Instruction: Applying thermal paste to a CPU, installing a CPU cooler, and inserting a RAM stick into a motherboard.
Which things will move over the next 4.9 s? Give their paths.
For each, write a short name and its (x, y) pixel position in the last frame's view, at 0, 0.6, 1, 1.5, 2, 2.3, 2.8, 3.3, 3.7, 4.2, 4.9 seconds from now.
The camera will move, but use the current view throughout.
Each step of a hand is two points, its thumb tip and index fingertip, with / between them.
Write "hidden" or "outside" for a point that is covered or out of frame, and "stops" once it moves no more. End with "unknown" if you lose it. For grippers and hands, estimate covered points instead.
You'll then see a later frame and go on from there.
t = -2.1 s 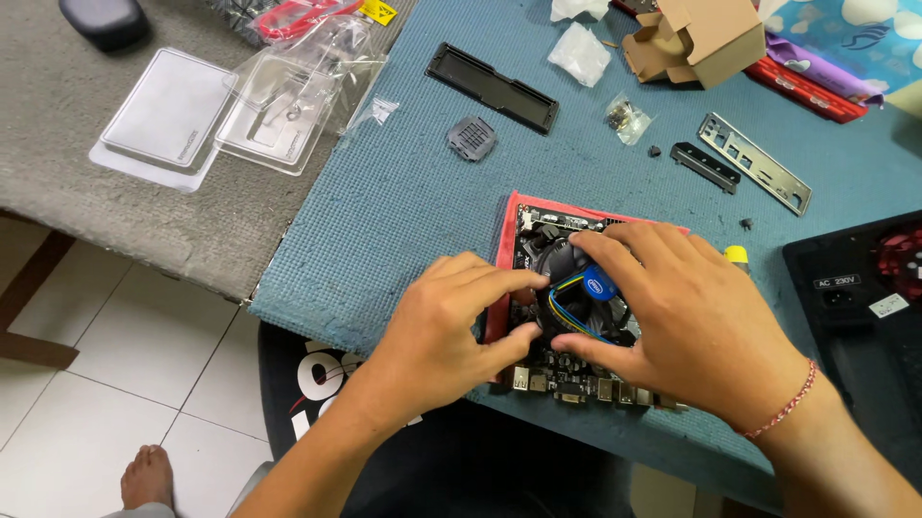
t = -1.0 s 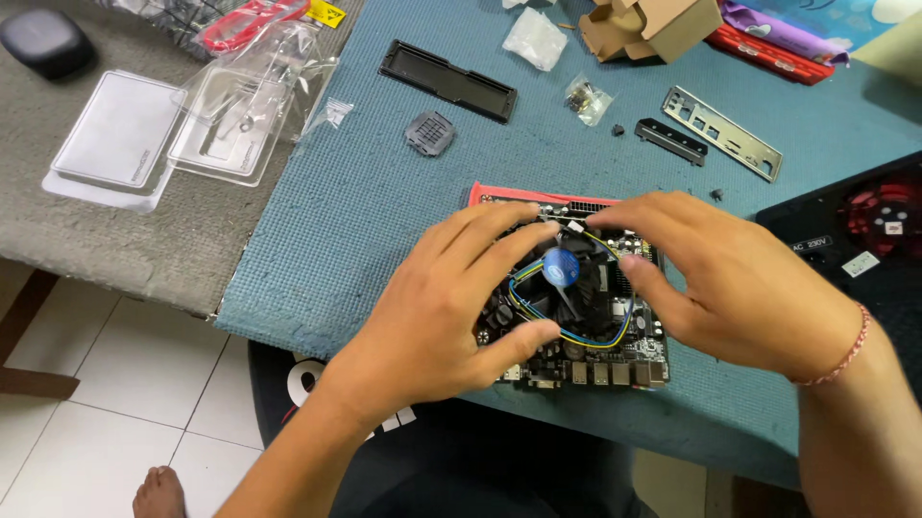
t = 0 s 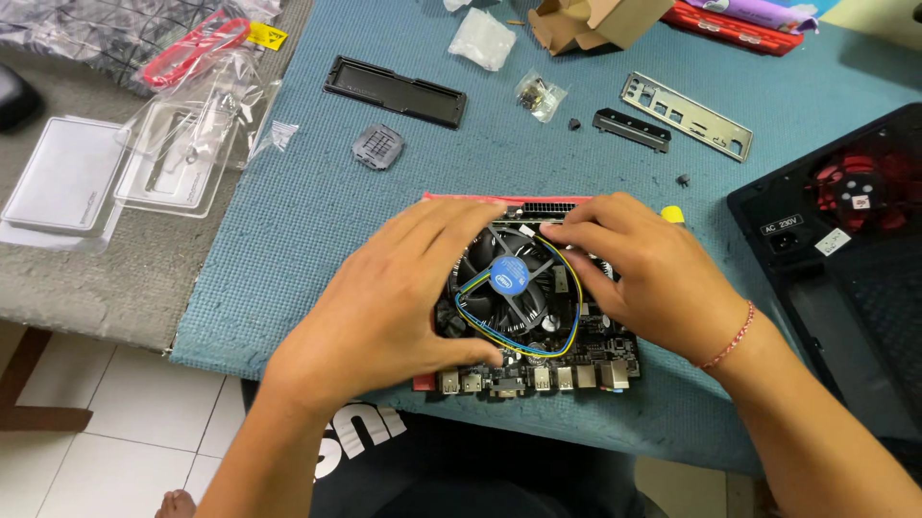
left hand: (500, 364)/(501, 209) (490, 367)/(432, 212) (469, 323)/(418, 213) (437, 224)/(431, 196) (418, 220)/(427, 232) (430, 235)/(445, 221) (447, 234)/(446, 202) (459, 238)/(471, 210) stops
right hand: (568, 257)/(547, 232) (577, 239)/(569, 227) (630, 255)/(606, 218) (579, 256)/(556, 239) (592, 233)/(568, 202) (581, 230)/(575, 223) (589, 224)/(580, 222) stops

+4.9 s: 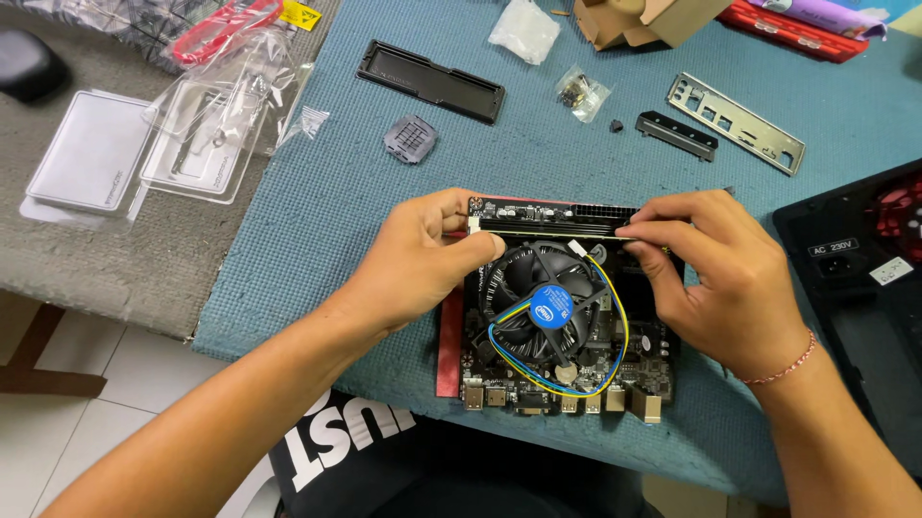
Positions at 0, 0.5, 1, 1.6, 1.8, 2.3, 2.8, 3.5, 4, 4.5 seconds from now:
black motherboard: (568, 305) (562, 309) (544, 310) (545, 311) (556, 315) (566, 316) (562, 316) (563, 322) (562, 329) (558, 327)
Intel CPU cooler fan: (549, 307) (549, 309) (550, 309) (578, 300) (591, 305) (597, 312) (592, 316) (587, 334) (583, 341) (566, 341)
RAM stick: (553, 236) (541, 233) (552, 235) (562, 232) (566, 232) (576, 229) (595, 235) (594, 250) (596, 257) (582, 260)
left hand: (496, 242)/(512, 218) (486, 228)/(507, 221) (461, 207)/(490, 195) (466, 229)/(506, 178) (493, 263)/(498, 202) (505, 292)/(499, 241) (502, 294)/(507, 246) (500, 302)/(508, 260) (514, 304)/(506, 268) (529, 275)/(493, 264)
right hand: (635, 233)/(624, 235) (558, 238)/(504, 181) (502, 253)/(456, 212) (543, 237)/(486, 219) (556, 245)/(516, 245) (551, 253)/(507, 242) (541, 257)/(485, 238) (536, 280)/(484, 255) (528, 288)/(478, 261) (506, 285)/(460, 265)

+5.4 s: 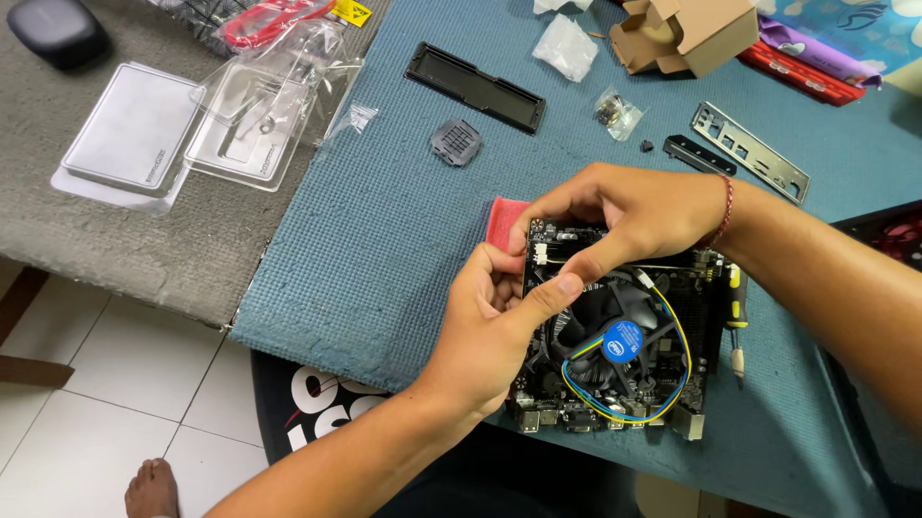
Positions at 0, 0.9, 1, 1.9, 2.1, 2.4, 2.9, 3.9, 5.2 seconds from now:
black motherboard: (617, 328) (629, 344) (631, 346) (626, 323) (631, 324) (641, 323) (641, 328) (632, 328) (622, 329)
Intel CPU cooler fan: (619, 341) (667, 327) (668, 327) (642, 330) (639, 335) (640, 335) (639, 341) (638, 319) (612, 324)
RAM stick: (638, 266) hidden hidden (665, 262) (663, 265) (659, 265) (657, 266) (617, 241) (601, 234)
left hand: (572, 281)/(532, 270) (567, 335)/(580, 265) (568, 345)/(581, 269) (603, 287)/(567, 252) (609, 276)/(562, 255) (603, 269)/(570, 245) (591, 274)/(554, 253) (559, 270)/(562, 248) (555, 267)/(557, 244)
right hand: (559, 287)/(513, 263) (647, 269)/(584, 270) (653, 270)/(588, 270) (594, 275)/(567, 254) (586, 279)/(546, 255) (588, 273)/(536, 244) (583, 275)/(534, 242) (608, 259)/(646, 268) (592, 249)/(632, 277)

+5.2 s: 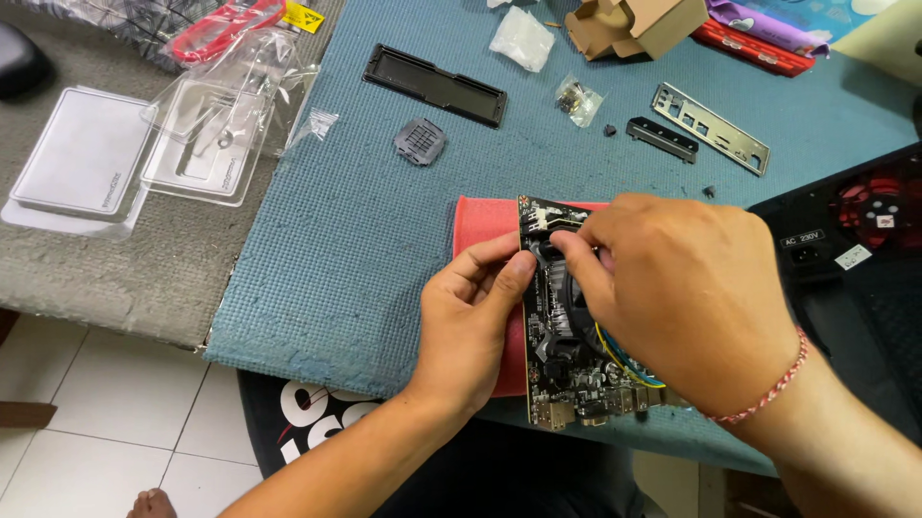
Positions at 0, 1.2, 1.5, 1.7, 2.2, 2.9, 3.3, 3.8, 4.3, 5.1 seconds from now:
Intel CPU cooler fan: (585, 314) (584, 291) (581, 290) (580, 289) (581, 289) (581, 289) (581, 289) (581, 289) (568, 316) (577, 300)
RAM stick: (571, 224) (574, 231) (570, 234) (571, 234) (567, 232) (569, 232) (576, 201) (570, 167) (556, 166) (556, 166)
left hand: (526, 262)/(527, 238) (501, 247)/(499, 265) (501, 233)/(496, 260) (504, 226)/(492, 265) (502, 226)/(495, 261) (508, 227)/(529, 215) (531, 189)/(542, 179) (499, 263)/(513, 222) (491, 304)/(488, 261) (501, 311)/(493, 266)
right hand: (561, 241)/(603, 265) (672, 226)/(658, 230) (658, 245)/(650, 228) (647, 245)/(640, 223) (645, 248)/(626, 228) (647, 247)/(642, 236) (659, 209)/(657, 206) (622, 183)/(618, 163) (510, 249)/(554, 239) (510, 246)/(562, 242)

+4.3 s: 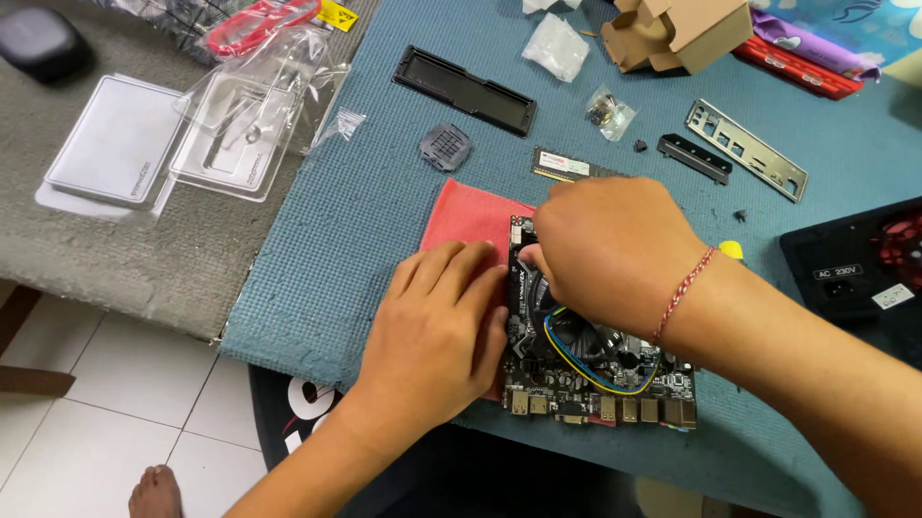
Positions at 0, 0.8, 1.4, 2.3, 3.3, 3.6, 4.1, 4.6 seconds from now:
Intel CPU cooler fan: (579, 328) (590, 313) (612, 304) (585, 317) (608, 322) (602, 321) stops
left hand: (501, 311)/(501, 267) (511, 319)/(506, 272) (548, 278)/(584, 234) (666, 229)/(600, 234) (648, 236)/(636, 250) (635, 227)/(632, 233) (663, 278)/(618, 259) (652, 287)/(608, 277)
right hand: (525, 256)/(571, 249) (525, 253)/(578, 253) (639, 264)/(640, 242) (693, 263)/(667, 222) (660, 297)/(674, 221) (649, 307)/(664, 222) (622, 352)/(669, 222) (619, 349)/(666, 224)

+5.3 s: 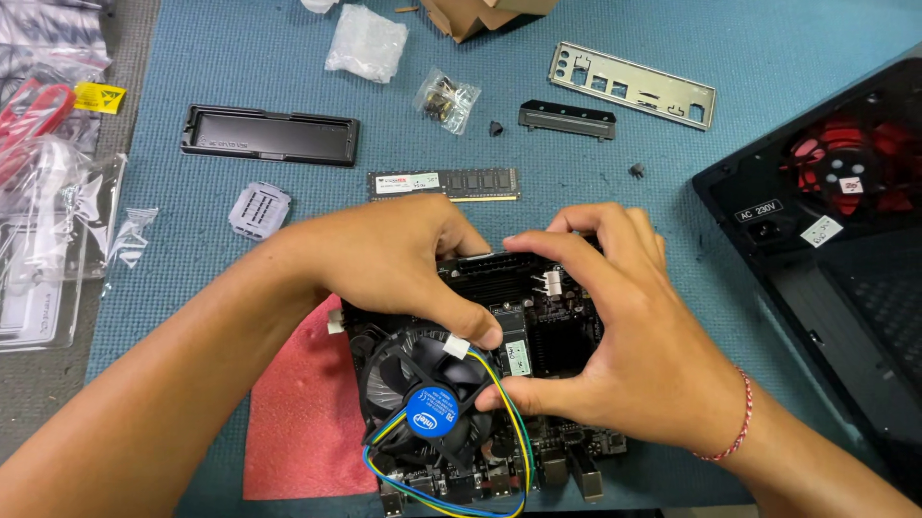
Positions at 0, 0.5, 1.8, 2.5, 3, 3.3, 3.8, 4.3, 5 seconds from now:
black motherboard: (487, 374) (485, 374) (518, 246) (525, 176) (657, 277) (568, 146) (565, 206) (538, 237) (510, 236)
Intel CPU cooler fan: (431, 404) (436, 402) (412, 299) (473, 244) (558, 190) (486, 106) hidden hidden hidden
left hand: (491, 341)/(463, 328) (497, 337)/(470, 325) (421, 165)/(420, 205) (378, 101)/(454, 131) (354, 125)/(498, 232) (359, 134)/(452, 134) (299, 211)/(435, 241) (361, 181)/(432, 213) (315, 157)/(418, 172)
right hand: (487, 415)/(510, 249) (489, 408)/(507, 251) (779, 157)/(603, 160) (684, 247)/(653, 226) outside/(920, 210) (761, 35)/outside (695, 112)/(674, 96) (644, 154)/(614, 131) (634, 180)/(616, 154)

